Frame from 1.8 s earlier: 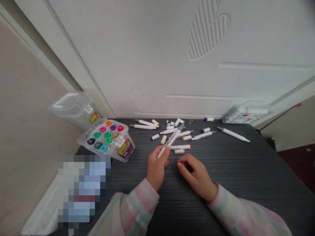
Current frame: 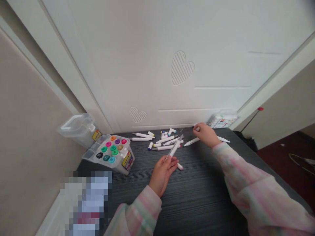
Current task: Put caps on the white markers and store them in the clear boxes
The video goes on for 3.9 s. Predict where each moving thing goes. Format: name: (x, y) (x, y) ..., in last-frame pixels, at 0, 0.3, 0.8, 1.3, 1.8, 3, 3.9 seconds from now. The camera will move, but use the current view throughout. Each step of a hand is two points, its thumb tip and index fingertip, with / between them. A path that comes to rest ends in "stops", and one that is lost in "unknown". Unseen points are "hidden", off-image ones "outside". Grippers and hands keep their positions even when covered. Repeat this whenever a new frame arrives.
white marker with purple ends: (174, 149) (171, 149) (169, 147) (171, 148) (170, 155) (173, 159) (178, 160)
white cap with purple top: (196, 128) (187, 157) (190, 153) (192, 148) (195, 144) (196, 144) (196, 150)
white cap with pink top: (180, 167) (180, 167) (179, 159) (179, 152) stops
left hand: (171, 156)/(173, 160) (169, 155)/(171, 158) (168, 154)/(170, 157) (169, 155)/(171, 158) (171, 159)/(170, 158) (172, 162)/(171, 161) (173, 164)/(172, 163)
right hand: (192, 131)/(192, 129) (191, 160)/(187, 161) (180, 162)/(179, 161) (183, 154)/(180, 150) (195, 143)/(195, 144) (196, 144)/(196, 144) (197, 146)/(197, 152)

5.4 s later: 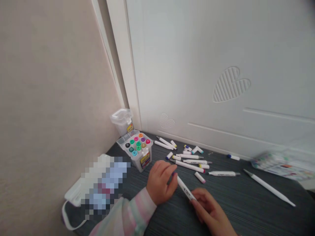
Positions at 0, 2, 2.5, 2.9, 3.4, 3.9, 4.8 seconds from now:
white marker with purple ends: (186, 190) (288, 181) (260, 196) (227, 187) (216, 176) stops
white cap with purple top: hidden outside (289, 204) (247, 192) (228, 174) (225, 174) (223, 174)
clear box of colorful capped markers: (139, 151) hidden hidden (197, 199) (199, 189) (199, 189) (199, 185)
right hand: (191, 200)/(188, 198) (269, 185)/(254, 179) (238, 203)/(236, 189) (219, 191)/(209, 185) (211, 186)/(205, 176) (211, 185)/(204, 175) (215, 182)/(208, 171)

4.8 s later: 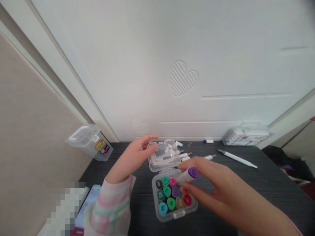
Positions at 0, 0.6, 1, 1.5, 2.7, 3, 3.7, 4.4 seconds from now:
white cap with purple top: (192, 173) (187, 171) (185, 178) (181, 177) hidden hidden hidden hidden
clear box of colorful capped markers: (173, 193) (170, 187) (169, 185) (169, 183) (185, 195) (187, 196) (166, 193) (166, 189)
left hand: (159, 146)/(161, 141) (161, 146)/(161, 140) (162, 149)/(161, 140) (163, 152)/(162, 142) (186, 213)/(189, 170) (187, 215)/(188, 168) (174, 212)/(179, 170) (173, 210)/(183, 171)
right hand: (186, 185)/(178, 175) (191, 178)/(176, 162) (186, 187)/(179, 180) (193, 177)/(186, 174) unknown

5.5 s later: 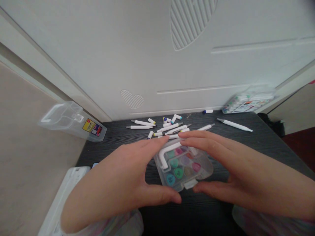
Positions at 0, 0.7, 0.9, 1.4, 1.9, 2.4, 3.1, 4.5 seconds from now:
clear box of colorful capped markers: (182, 164) (183, 165) (183, 165) (182, 164) (190, 165) (195, 155) (197, 155) (198, 156)
left hand: (178, 199)/(177, 138) (178, 202)/(176, 146) (179, 203)/(175, 149) (177, 198)/(177, 141) (178, 182)/(194, 144) (181, 170)/(198, 141) (177, 167)/(202, 143) (177, 168)/(204, 145)
right hand: (196, 181)/(179, 145) (196, 180)/(181, 153) (198, 180)/(184, 159) (209, 190)/(193, 181) (200, 187)/(209, 165) (184, 178)/(213, 141) (187, 173)/(214, 139) (194, 176)/(209, 138)

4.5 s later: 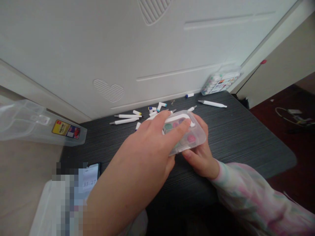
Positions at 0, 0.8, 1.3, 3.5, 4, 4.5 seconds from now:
clear box of colorful capped markers: (184, 133) (179, 134) (247, 77) hidden hidden (243, 82)
left hand: (167, 150)/(188, 122) (167, 145)/(189, 119) (188, 134)/(211, 107) unknown
right hand: (183, 153)/(192, 115) (162, 154)/(183, 123) (228, 89)/(256, 74) unknown

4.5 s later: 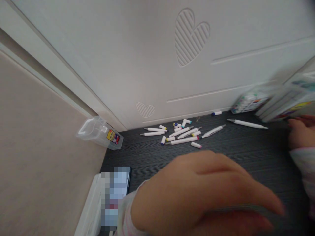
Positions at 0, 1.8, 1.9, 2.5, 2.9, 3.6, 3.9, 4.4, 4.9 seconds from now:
clear box of colorful capped markers: (290, 100) (296, 97) stops
uncapped white marker: (213, 131) (213, 131) (213, 131) (212, 133) (213, 134) (196, 160) (186, 161) (186, 158) (191, 158)
right hand: (283, 120)/(312, 111) (211, 136)/(206, 133) (212, 136)/(206, 133) (211, 136)/(205, 133) (213, 135)/(208, 133) (195, 167)/(191, 169) (195, 165)/(190, 165) (194, 170)/(193, 159) (197, 167)/(193, 163)

